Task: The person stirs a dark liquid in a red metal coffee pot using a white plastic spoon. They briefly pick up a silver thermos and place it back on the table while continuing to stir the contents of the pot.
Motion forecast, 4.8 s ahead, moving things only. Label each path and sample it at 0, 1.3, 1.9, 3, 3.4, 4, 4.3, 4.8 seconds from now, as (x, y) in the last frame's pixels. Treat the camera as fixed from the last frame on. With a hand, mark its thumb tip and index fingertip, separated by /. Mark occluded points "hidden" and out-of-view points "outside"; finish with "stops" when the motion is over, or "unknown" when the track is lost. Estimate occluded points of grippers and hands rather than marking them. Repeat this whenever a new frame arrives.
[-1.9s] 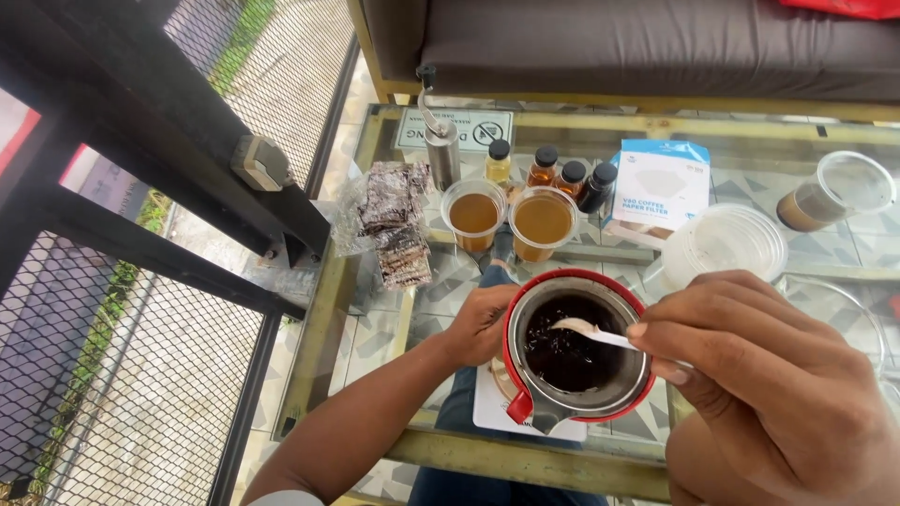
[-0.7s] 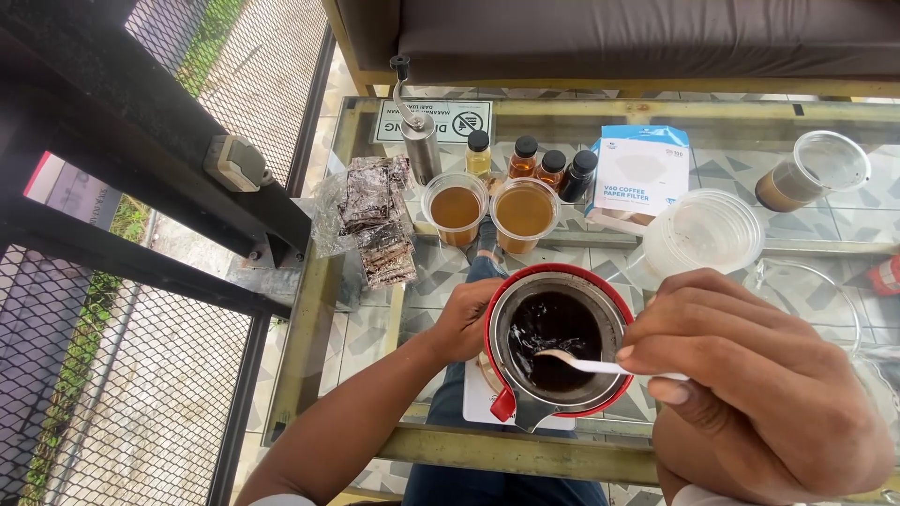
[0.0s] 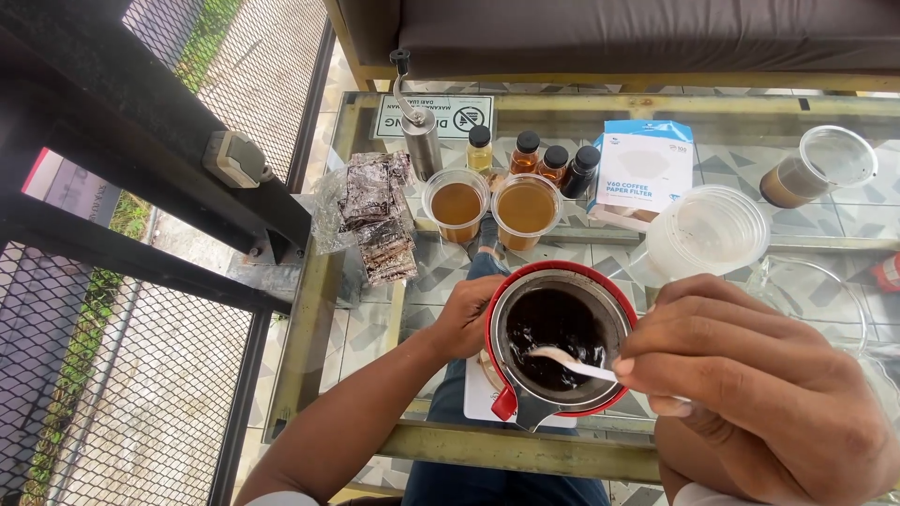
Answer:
white plastic spoon: (599, 372) (601, 352) (606, 386) (600, 334) (617, 317) (598, 362) (605, 324) (601, 326)
right hand: (654, 397)/(622, 372) (669, 383)/(631, 345) (677, 421)/(629, 391) (648, 354)/(623, 328) (670, 333)/(658, 298) (639, 379)/(614, 366) (653, 341)/(637, 323) (681, 356)/(643, 327)

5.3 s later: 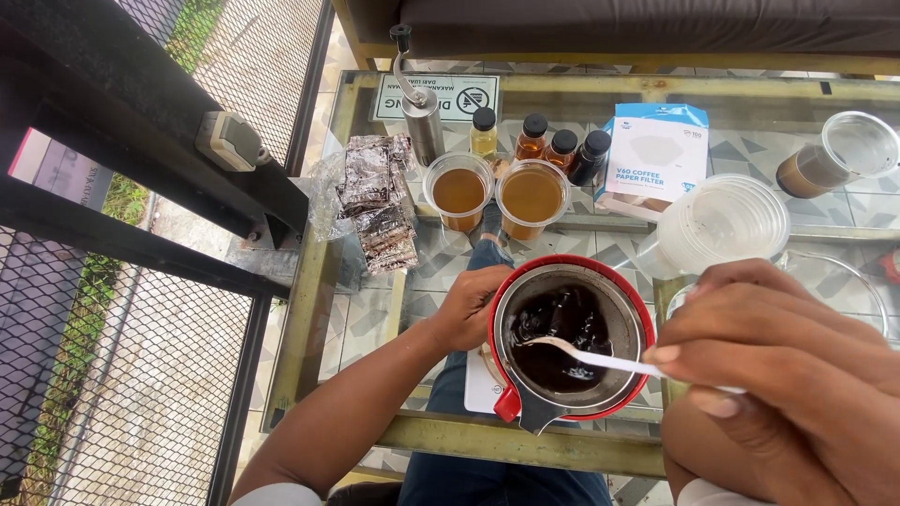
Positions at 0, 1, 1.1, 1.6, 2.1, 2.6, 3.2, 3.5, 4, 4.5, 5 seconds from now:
white plastic spoon: (622, 364) (643, 315) (632, 303) (628, 301) (614, 349) (626, 333) (622, 311) (605, 349) (618, 343) (613, 314) (612, 355)
right hand: (697, 397)/(653, 360) (730, 294)/(715, 251) (698, 278)/(687, 240) (733, 314)/(714, 291) (688, 360)/(659, 337) (689, 333)/(674, 291) (714, 341)/(691, 326) (659, 370)/(631, 351) (680, 339)/(659, 313) (701, 327)/(677, 318) (699, 373)/(663, 341)

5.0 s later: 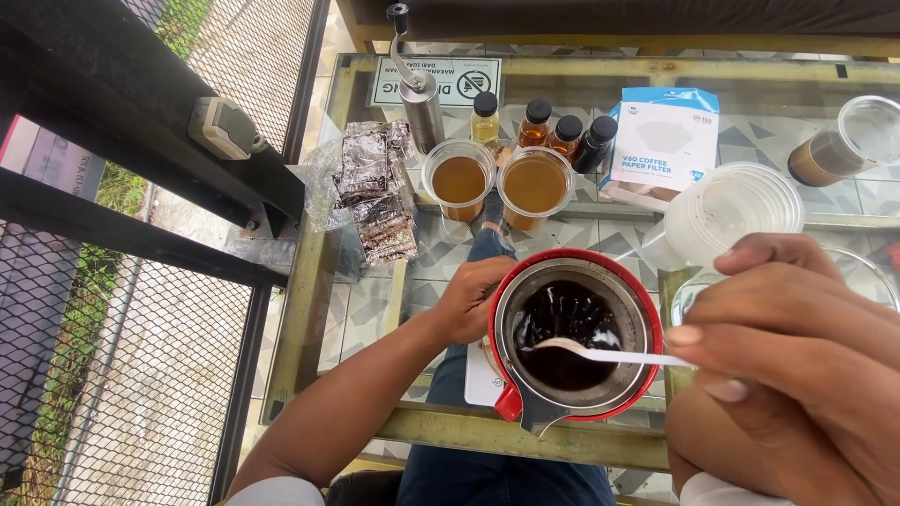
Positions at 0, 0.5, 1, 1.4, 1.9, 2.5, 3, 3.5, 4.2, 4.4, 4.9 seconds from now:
white plastic spoon: (619, 356) (617, 323) (610, 319) (609, 362) (613, 344) (606, 327) (614, 353) (607, 326) (605, 351) (610, 353) (602, 340)
right hand: (712, 377)/(674, 342) (663, 319)/(648, 296) (679, 327)/(651, 322) (677, 398)/(637, 373) (662, 351)/(640, 332) (668, 353)/(644, 334) (683, 369)/(660, 344) (666, 339)/(643, 317) (672, 383)/(633, 347) (682, 382)/(648, 355) (657, 365)/(627, 337)

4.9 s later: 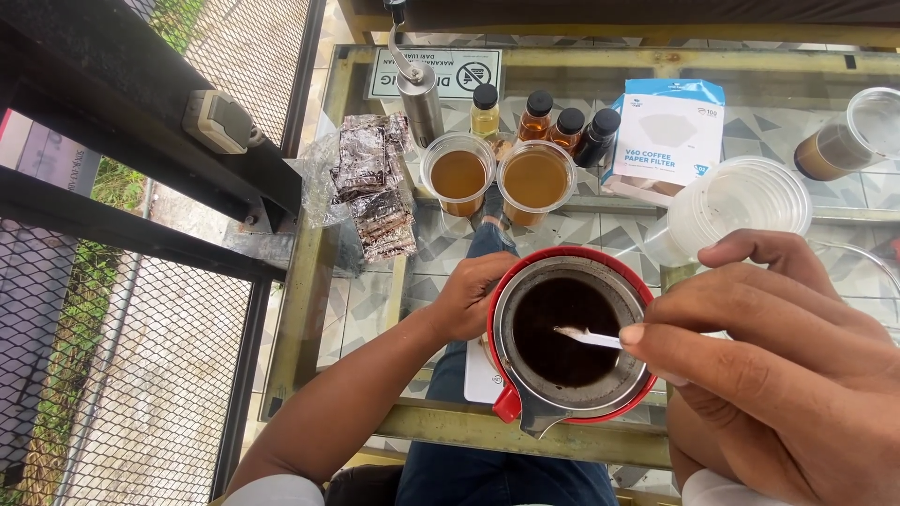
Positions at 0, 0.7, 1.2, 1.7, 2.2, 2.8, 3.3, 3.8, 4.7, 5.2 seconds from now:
white plastic spoon: (603, 340) (604, 343) (605, 351) (607, 356) (606, 353) (618, 364) (621, 364) (621, 367) (612, 358) (622, 369)
right hand: (660, 367)/(629, 337) (659, 376)/(626, 349) (688, 386)/(627, 362) (665, 380)/(631, 356) (671, 381)/(635, 357) (646, 400)/(648, 376) (643, 401)/(649, 374) (635, 407)/(650, 374) (635, 390)/(636, 364) (627, 413)/(649, 380)

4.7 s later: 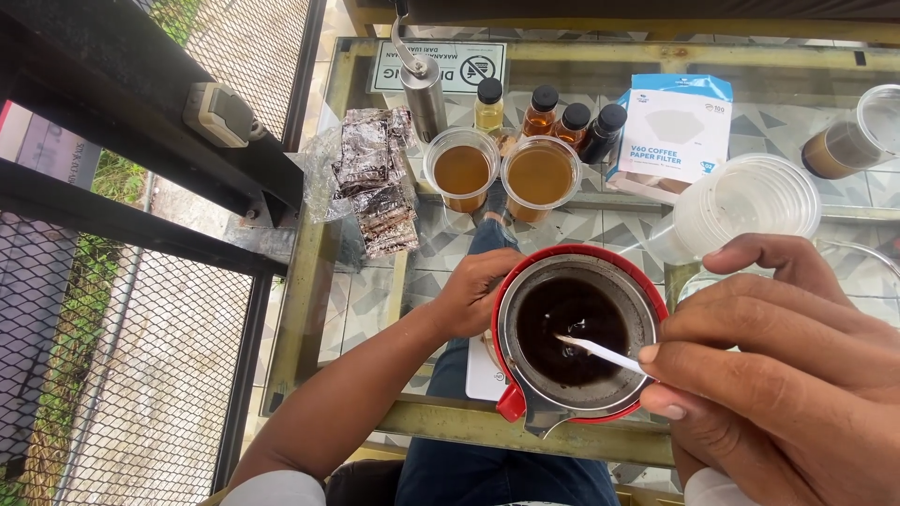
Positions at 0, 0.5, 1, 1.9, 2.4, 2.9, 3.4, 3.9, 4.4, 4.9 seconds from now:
right hand: (642, 391)/(644, 365) (634, 415)/(656, 382) (644, 392)/(648, 365) (641, 390)/(643, 364) (647, 385)/(638, 353) (643, 440)/(665, 390) (659, 425)/(664, 389) (666, 420)/(657, 377) (672, 409)/(653, 362) (654, 420)/(651, 375)

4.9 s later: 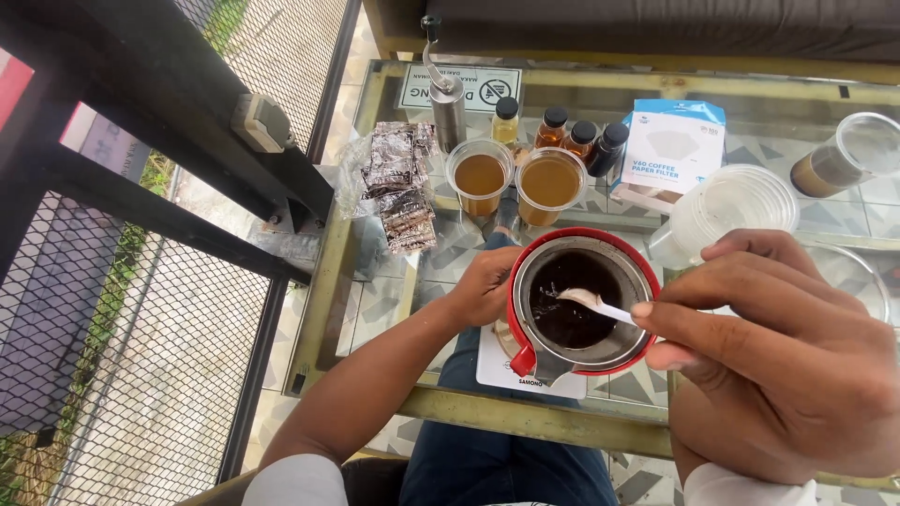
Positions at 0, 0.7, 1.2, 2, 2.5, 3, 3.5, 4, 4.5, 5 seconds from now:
white plastic spoon: (615, 312) (610, 329) (612, 337) (620, 322) (623, 322) (623, 323) (621, 316) (637, 314) (642, 306) (627, 294)
left hand: (540, 278)/(555, 265) (543, 282)/(557, 271) (544, 285)/(554, 269) (544, 285)/(558, 269) (547, 291)/(558, 270) (545, 287)/(558, 266) (545, 288)/(557, 270) (513, 249)/(529, 255) (488, 224)/(498, 249) (494, 224)/(502, 249)
right hand: (646, 349)/(644, 316) (705, 351)/(641, 350) (681, 349)/(651, 367) (685, 344)/(655, 338) (675, 355)/(654, 340) (662, 345)/(643, 323) (650, 331)/(639, 311) (682, 344)/(657, 323) (703, 339)/(678, 326) (691, 324)/(684, 319)

